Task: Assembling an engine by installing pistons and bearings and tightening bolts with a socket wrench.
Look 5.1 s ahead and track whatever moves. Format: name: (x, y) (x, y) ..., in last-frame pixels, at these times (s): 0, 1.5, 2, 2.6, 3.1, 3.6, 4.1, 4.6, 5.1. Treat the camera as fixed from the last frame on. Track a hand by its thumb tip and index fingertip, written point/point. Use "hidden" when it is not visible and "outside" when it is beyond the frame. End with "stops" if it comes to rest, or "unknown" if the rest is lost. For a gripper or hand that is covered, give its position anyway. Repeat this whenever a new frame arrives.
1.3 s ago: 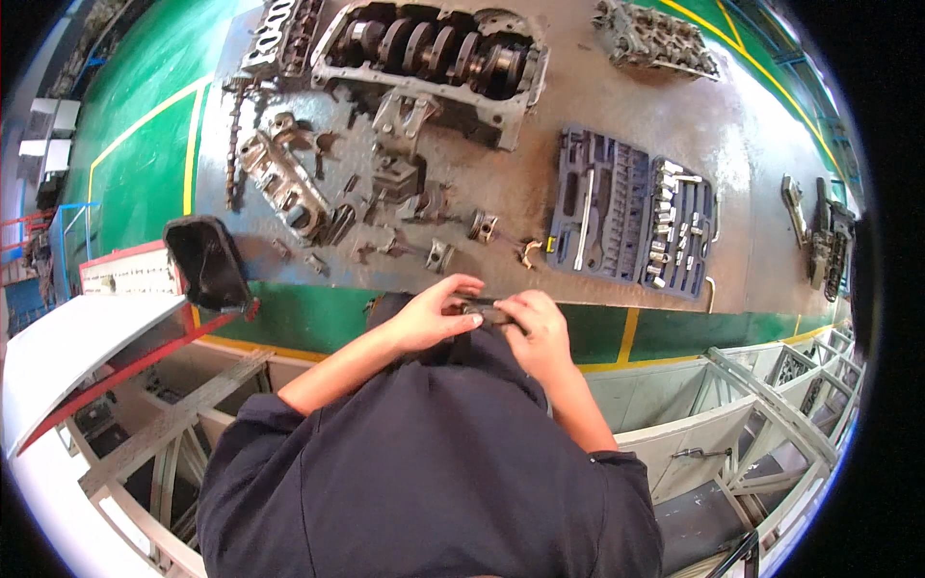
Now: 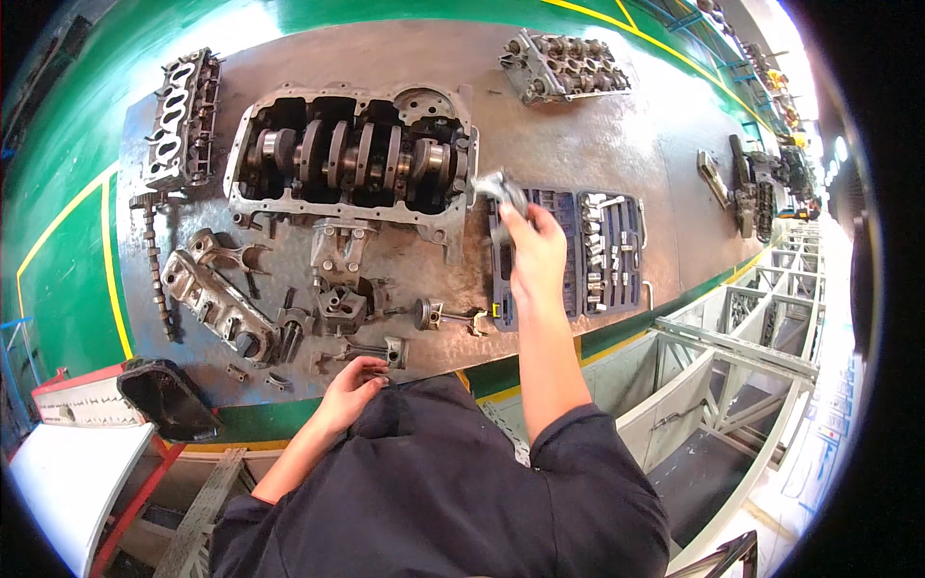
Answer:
engine block with crankshaft: (351, 166) (351, 166) (351, 166) (354, 190) (355, 199) (350, 175) (361, 164) stops
left hand: (381, 382)/(385, 366) (397, 353)/(399, 338) (223, 147)/(199, 134) (221, 153)/(206, 152) (197, 147)/(186, 146) (219, 146)/(206, 140) (236, 150)/(215, 119) (400, 215)/(396, 208) (428, 178)/(428, 185)
right hand: (505, 207)/(506, 203) (506, 208)/(510, 196) (473, 213)/(478, 196) (472, 152)/(476, 142) (479, 153)/(478, 141) (472, 235)/(470, 212) (509, 231)/(509, 211) (526, 277)/(521, 271) (507, 279)/(501, 272)

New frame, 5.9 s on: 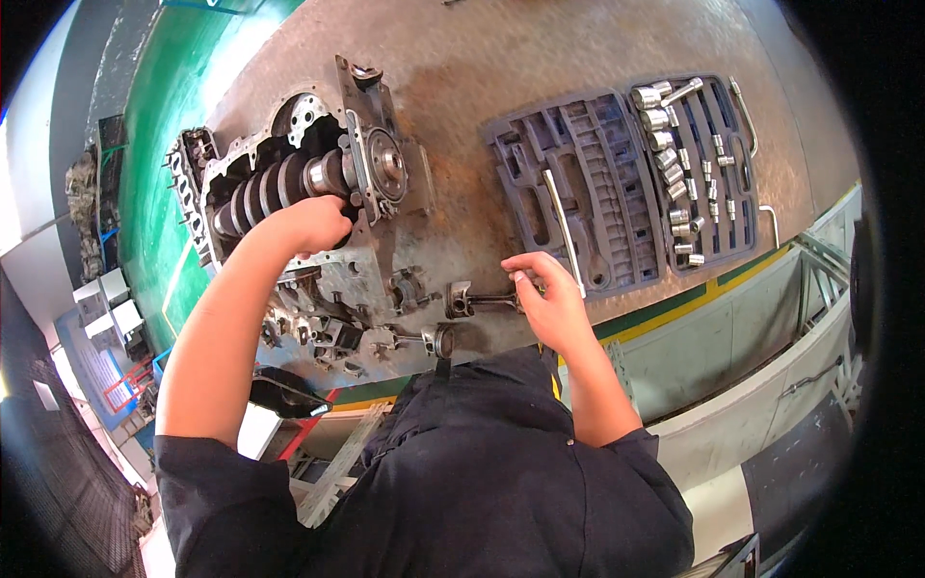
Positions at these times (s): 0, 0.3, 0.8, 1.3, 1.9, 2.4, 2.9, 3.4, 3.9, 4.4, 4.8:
engine block with crankshaft: (299, 191) (299, 191) (299, 191) (299, 191) (324, 201) (321, 203) (311, 207) (316, 211) (308, 195) (309, 179) (298, 179)
left hand: (341, 227)/(335, 231) (326, 232)/(325, 233) (318, 232)/(324, 233) (213, 250)/(221, 226) (216, 202)/(225, 206) (214, 202)/(221, 207) (212, 209)/(219, 214) (210, 216)/(218, 219) (201, 195)/(208, 197) (202, 174)/(208, 177) (210, 169)/(215, 174)
right hand: (516, 275)/(509, 265) (529, 271)/(521, 260) (548, 276)/(538, 261) (431, 191)/(432, 186) (411, 149)/(416, 129) (408, 153)/(420, 126) (386, 125)/(430, 89) (374, 330)/(358, 281) (385, 265)/(362, 270) (340, 227)/(325, 223) (316, 220)/(319, 188)

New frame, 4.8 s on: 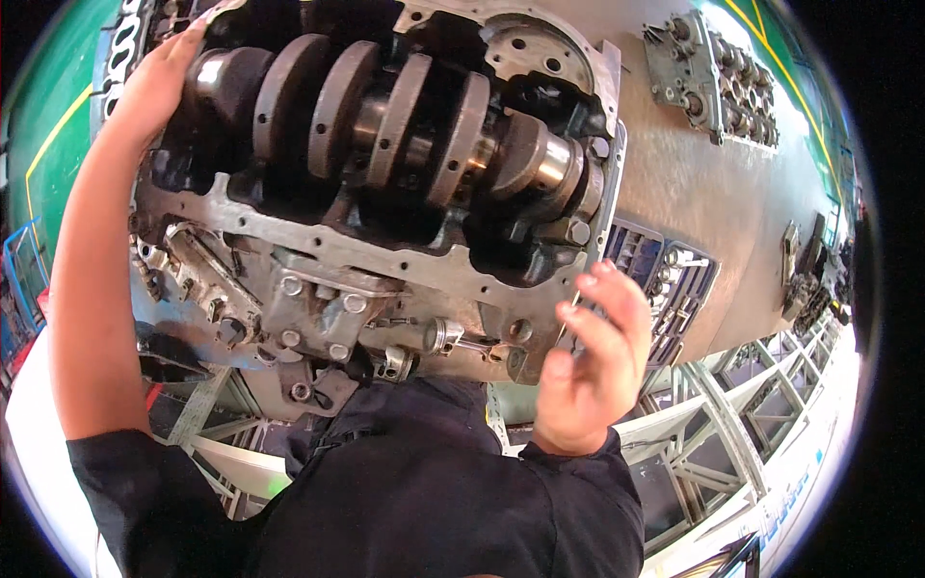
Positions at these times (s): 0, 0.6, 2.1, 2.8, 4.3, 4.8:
engine block with crankshaft: (383, 152) (386, 158) (376, 132) (375, 186) (386, 197) (386, 197)
left hand: (199, 25)/(190, 35) (208, 26)/(203, 36) (202, 21)/(203, 27) (213, 243)/(212, 191) (288, 232)/(276, 179) (285, 237)/(276, 183)
right hand: (533, 345)/(561, 306) (489, 185)/(513, 67) (487, 132)/(504, 93) (472, 197)/(490, 154) (544, 342)/(549, 350) (559, 314)/(573, 309)

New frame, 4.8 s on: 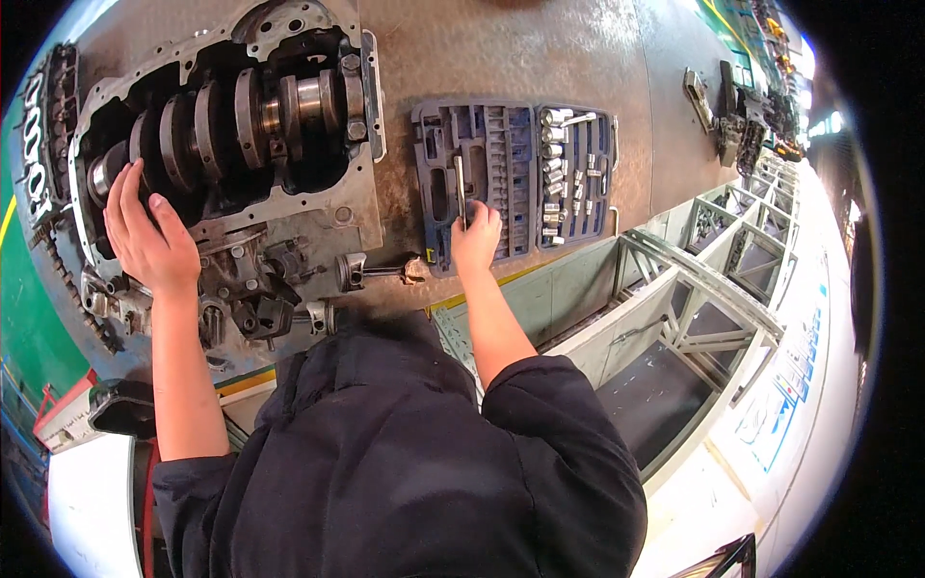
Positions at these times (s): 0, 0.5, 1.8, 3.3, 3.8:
long steel socket extension bar: (461, 199) (460, 179) (320, 195) (343, 164) (328, 51)
left hand: (151, 191)/(138, 158) (152, 191)/(141, 156) (168, 196)/(146, 159) (168, 230)/(136, 195) (165, 234)/(134, 199)
right hand: (462, 216)/(473, 206) (442, 182)/(465, 192) (466, 244)/(455, 207) (335, 208)/(357, 158) outside/(382, 50)

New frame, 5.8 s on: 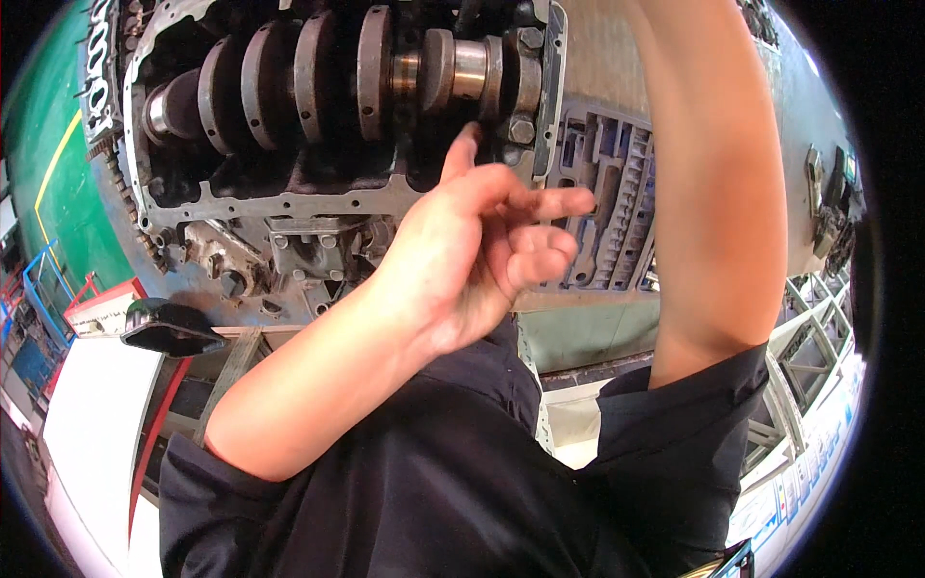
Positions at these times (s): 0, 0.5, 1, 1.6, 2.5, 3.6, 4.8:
long steel socket extension bar: hidden outside outside outside outside (621, 182) (621, 182)
left hand: (516, 179)/(515, 160) (518, 125)/(542, 138) (489, 108)/(508, 103) (489, 135)/(531, 114) (480, 126)/(532, 103) (492, 119)/(522, 106) (538, 101)/(548, 99)

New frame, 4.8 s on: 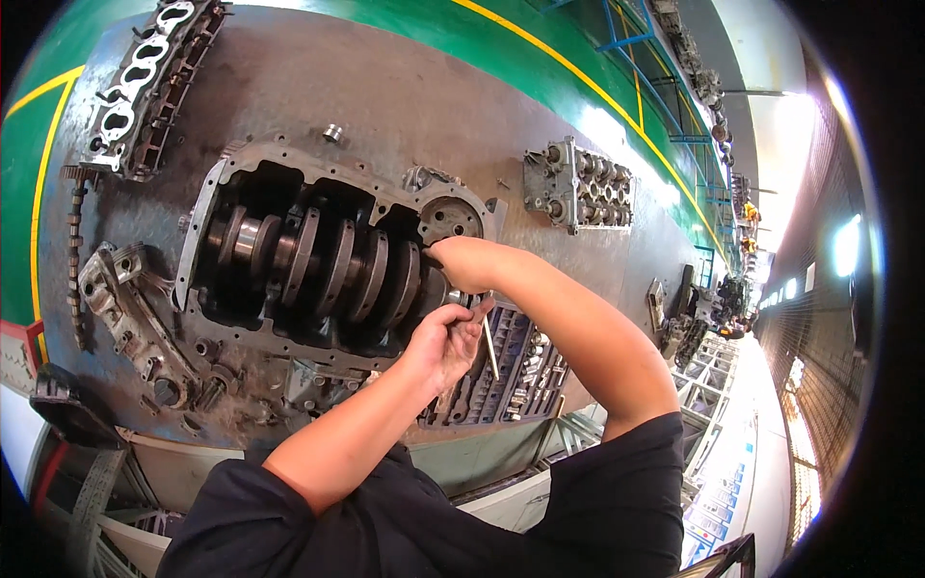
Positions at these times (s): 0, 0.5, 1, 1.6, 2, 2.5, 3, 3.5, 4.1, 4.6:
right hand: (448, 273)/(435, 265) (464, 283)/(434, 260) (461, 273)/(432, 260) (448, 260)/(445, 261) (449, 263)/(445, 261) (455, 265)/(438, 258) (464, 268)/(438, 256) (457, 263)/(438, 255) (461, 262)/(436, 252) (465, 269)/(435, 253)

